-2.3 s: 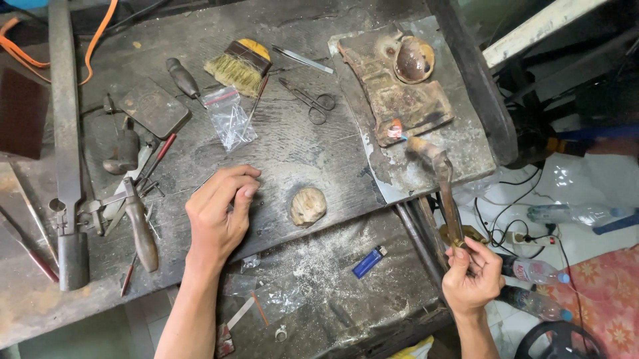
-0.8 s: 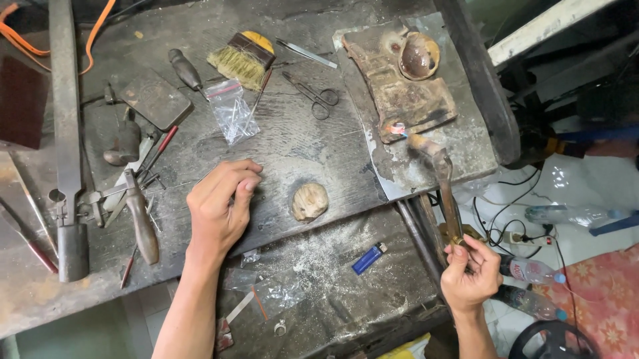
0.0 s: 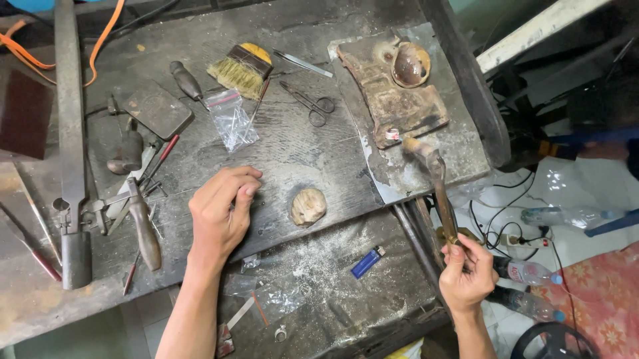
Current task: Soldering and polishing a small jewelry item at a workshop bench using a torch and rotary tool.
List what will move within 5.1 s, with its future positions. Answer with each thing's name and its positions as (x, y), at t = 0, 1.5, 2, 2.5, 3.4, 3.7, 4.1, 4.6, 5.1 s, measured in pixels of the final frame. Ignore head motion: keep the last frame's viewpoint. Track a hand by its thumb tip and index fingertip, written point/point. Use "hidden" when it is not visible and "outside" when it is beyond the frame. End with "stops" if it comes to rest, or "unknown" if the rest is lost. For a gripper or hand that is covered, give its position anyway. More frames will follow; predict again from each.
gas soldering torch: (444, 208) (442, 34) stops
metal tweezers: (304, 64) (289, 63) (340, 80) (412, 104) (428, 137) (424, 138) (419, 131) (332, 153) outside
silver ring: (392, 135) (392, 135) (392, 135) (392, 135) (392, 133) (391, 133) (389, 129) (304, 142) outside
left hand: (251, 183)/(257, 187) (244, 186)/(250, 186) (247, 184)/(253, 189) (243, 188)/(249, 186) (249, 185)/(256, 189) (251, 186)/(257, 189) (249, 186)/(255, 188) (282, 239)/(278, 235) (305, 298)/(282, 285)
right hand: (457, 245)/(462, 238) (304, 61)/(301, 54) (308, 90)/(289, 58) (399, 106)/(398, 89) (431, 143)/(430, 132) (426, 145)/(425, 135) (420, 133)/(424, 131) (341, 141)/(342, 147) outside

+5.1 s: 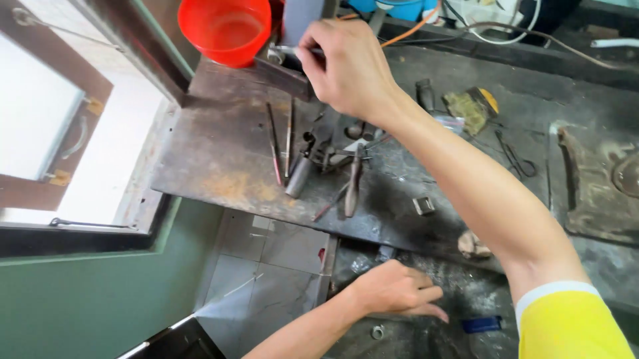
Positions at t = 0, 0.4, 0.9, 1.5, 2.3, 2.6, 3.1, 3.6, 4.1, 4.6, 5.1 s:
metal tweezers: (303, 51) hidden hidden hidden (612, 206) (624, 230) (629, 236) (634, 236) outside outside outside
silver ring: (276, 55) (264, 50) (253, 44) (243, 40) (575, 179) (597, 207) (603, 212) (606, 216) (611, 214) (638, 209) (620, 221)
left hand: (447, 318)/(423, 296) (428, 288)/(449, 285) (432, 296)/(438, 296) (429, 301)/(432, 300) (444, 334)/(419, 307) (462, 337)/(431, 315) (467, 340)/(435, 318) (469, 337)/(441, 316) (438, 299)/(425, 273) (408, 265)/(403, 253) (408, 264)/(404, 251)
right hand: (300, 50)/(310, 55) (254, 35)/(247, 23) (257, 41)/(252, 31) (251, 29)/(254, 34) (612, 200)/(612, 207) (624, 228)/(625, 232) (627, 231)/(621, 236) (633, 233)/(627, 237) (633, 241)/outside outside outside

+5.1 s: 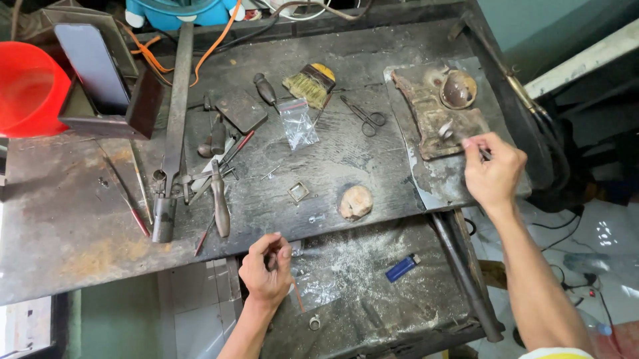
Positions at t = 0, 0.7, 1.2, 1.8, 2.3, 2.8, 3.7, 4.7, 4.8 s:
metal tweezers: (477, 149) (371, 198) (382, 159) stops
silver ring: (446, 130) (313, 217) (312, 215) (318, 210) (350, 169) (352, 187) (354, 191) hidden hidden
left hand: (283, 247)/(277, 236) (257, 239)/(254, 234) (324, 223)/(304, 219) (323, 215)/(318, 215) (350, 175)/(352, 171) (352, 188)/(348, 194) (356, 192)/(353, 203) (401, 237)/(419, 174) (330, 160)/(328, 116)
right hand: (468, 139)/(470, 144) (359, 198)/(358, 196) (381, 169)/(380, 170) (368, 185)/(368, 189) (358, 172)/(359, 168) (362, 187)/(362, 180) (387, 195)/(376, 173) (398, 191)/(374, 142) (358, 257)/(347, 187)

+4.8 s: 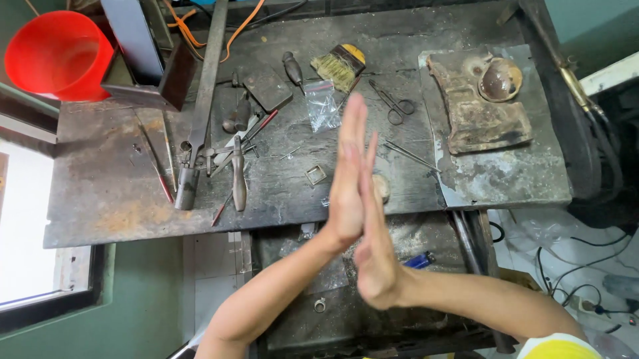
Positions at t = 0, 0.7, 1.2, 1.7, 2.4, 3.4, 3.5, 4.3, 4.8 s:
silver ring: hidden hidden (369, 176) (377, 179) (374, 194) (363, 184) (362, 183) (376, 180) (371, 186)
left hand: (347, 144)/(351, 99) (411, 209)/(409, 165) (366, 179)/(363, 171) (378, 193)/(376, 170) (379, 196)/(382, 175) (363, 191)/(353, 160) (368, 191)/(354, 160) (358, 183)/(350, 158) (366, 190)/(365, 175)
right hand: (364, 244)/(363, 174) (446, 128)/(470, 76) (371, 184)/(379, 162) (375, 183)/(387, 163) (413, 183)/(380, 154) (399, 180)/(405, 162) (394, 177)/(391, 176) (382, 188)/(373, 182) (378, 194)/(371, 189)

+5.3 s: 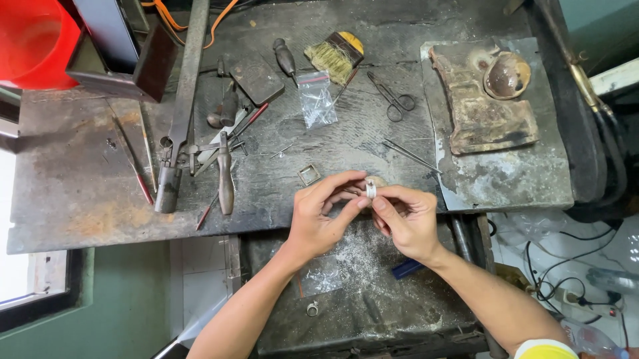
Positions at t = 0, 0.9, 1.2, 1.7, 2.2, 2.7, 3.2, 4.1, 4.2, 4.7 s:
silver ring: (370, 189) (368, 189) (368, 189) (352, 176) (346, 177) (361, 186) (367, 198) (362, 191) (364, 193) (376, 207)
left hand: (365, 197)/(363, 175) (365, 199)/(352, 166) (368, 195)/(366, 187) (351, 182)/(349, 177) (351, 181)/(347, 184) (362, 192)/(361, 189) (370, 202)/(364, 200) (363, 196)/(356, 196) (365, 198)/(360, 199) (376, 212)/(368, 207)
right hand: (374, 197)/(365, 196) (374, 202)/(370, 192) (374, 201)/(368, 192) (385, 188)/(381, 213) (377, 193)/(377, 220) (376, 193)/(374, 216) (375, 195)/(372, 217) (332, 116)/(324, 113) (279, 114)/(276, 110) (225, 131)/(222, 114)

